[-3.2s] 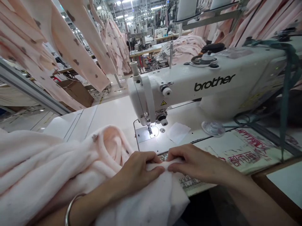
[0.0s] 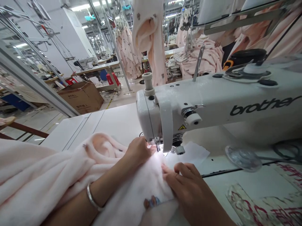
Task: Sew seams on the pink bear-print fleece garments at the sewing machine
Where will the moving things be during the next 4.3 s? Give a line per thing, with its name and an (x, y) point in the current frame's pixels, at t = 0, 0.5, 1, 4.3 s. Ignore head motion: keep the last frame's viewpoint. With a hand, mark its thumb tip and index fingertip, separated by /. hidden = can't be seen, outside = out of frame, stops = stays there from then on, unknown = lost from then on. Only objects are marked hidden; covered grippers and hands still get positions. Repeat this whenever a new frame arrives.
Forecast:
pink bear-print fleece garment: (90, 176) (89, 170) outside hidden
right hand: (175, 179)/(166, 184) (166, 176)/(156, 172) outside/(125, 216) outside

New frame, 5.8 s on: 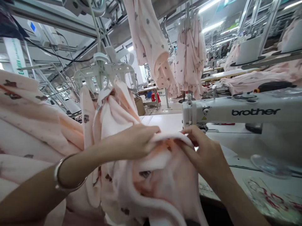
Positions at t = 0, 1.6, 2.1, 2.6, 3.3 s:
pink bear-print fleece garment: (134, 160) (151, 126) (152, 137) (157, 135) (156, 135)
left hand: (155, 139)/(156, 138) (177, 156)/(180, 158) (186, 161)/(183, 160) (191, 169)/(189, 169) (197, 157)/(195, 159)

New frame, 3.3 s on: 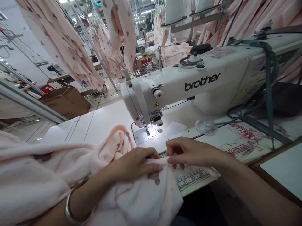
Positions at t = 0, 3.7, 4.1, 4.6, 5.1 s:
pink bear-print fleece garment: (90, 173) (79, 163) (79, 159) (84, 153) (81, 155)
left hand: (164, 168)/(161, 167) (143, 133)/(144, 137) (143, 132)/(143, 136) unknown
right hand: (168, 162)/(173, 161) (157, 153)/(151, 156) (157, 155)/(149, 156) (154, 150)/(147, 155) (150, 152)/(143, 152)

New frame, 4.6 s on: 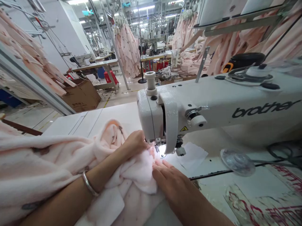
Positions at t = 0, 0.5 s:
right hand: (166, 179)/(155, 184) (160, 181)/(150, 177)

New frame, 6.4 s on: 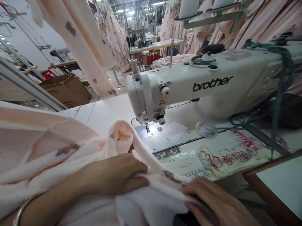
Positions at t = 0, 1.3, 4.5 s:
pink bear-print fleece garment: (87, 157) (92, 159) (70, 152)
left hand: (146, 179)/(139, 185) (163, 167)/(161, 167) unknown
right hand: (190, 195)/(186, 199) (177, 167)/(180, 167) (158, 146)/(148, 148)

